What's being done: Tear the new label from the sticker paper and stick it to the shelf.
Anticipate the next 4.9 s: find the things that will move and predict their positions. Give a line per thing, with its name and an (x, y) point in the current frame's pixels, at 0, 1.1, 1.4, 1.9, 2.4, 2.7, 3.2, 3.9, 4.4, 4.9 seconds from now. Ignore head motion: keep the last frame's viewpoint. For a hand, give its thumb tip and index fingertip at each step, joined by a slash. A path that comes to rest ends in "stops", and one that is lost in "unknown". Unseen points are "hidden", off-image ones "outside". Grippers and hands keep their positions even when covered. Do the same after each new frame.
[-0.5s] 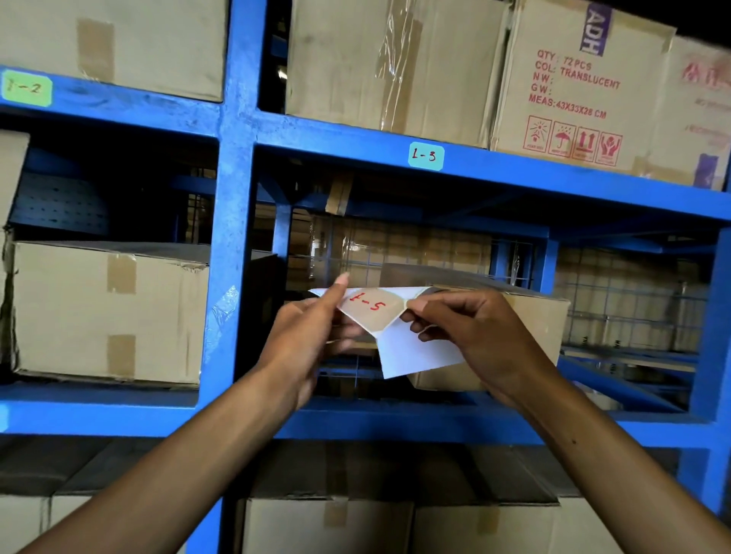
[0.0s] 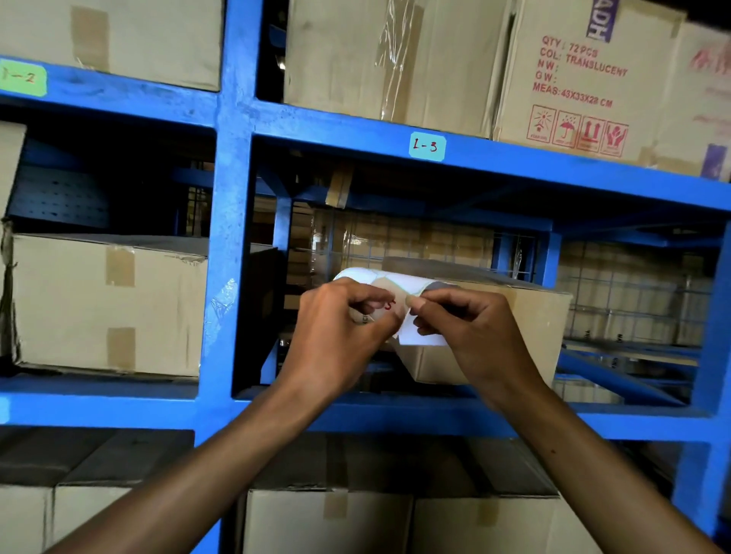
white sticker sheet: (397, 299) (404, 299) (389, 308) (395, 342) (357, 334) (352, 309) (343, 300) (339, 332) (316, 416) (316, 547)
tan label marked 1-5: (387, 299) (376, 317) (375, 319) (379, 333) (388, 350) (385, 325) (374, 321) (360, 350) (385, 369) (393, 418)
left hand: (402, 305)/(398, 293) (390, 324)/(387, 338) (383, 325)/(385, 339) (348, 291)/(344, 304) (336, 320)/(344, 325) (324, 288)/(328, 286) (314, 269)/(314, 270) (315, 299)/(311, 310) (313, 374)/(309, 382) (348, 452)/(346, 440)
right hand: (411, 296)/(405, 301) (385, 325)/(378, 331) (388, 327)/(379, 335) (419, 314)/(407, 330) (415, 323)/(401, 331) (423, 311)/(404, 299) (400, 322)/(397, 313) (386, 356)/(387, 351) (412, 366)/(408, 361) (417, 423)/(412, 414)

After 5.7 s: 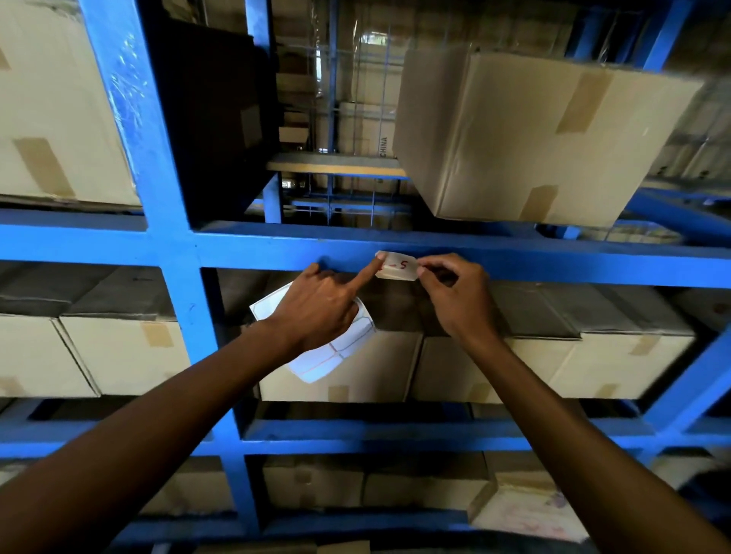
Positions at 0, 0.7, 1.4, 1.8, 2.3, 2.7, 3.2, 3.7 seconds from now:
white sticker sheet: (320, 337) (320, 329) (314, 328) (313, 334) (312, 334) (347, 344) (427, 429) hidden
left hand: (355, 293)/(382, 244) (355, 285)/(380, 241) (352, 285)/(380, 241) (348, 298)/(384, 258) (341, 298)/(383, 263) (353, 321)/(378, 279) (414, 409)/(425, 400) unknown
right hand: (420, 268)/(417, 259) (422, 260)/(420, 253) (420, 254)/(422, 253) (414, 274)/(424, 297) (417, 271)/(431, 308) (419, 288)/(424, 319) (525, 466)/(518, 494) unknown

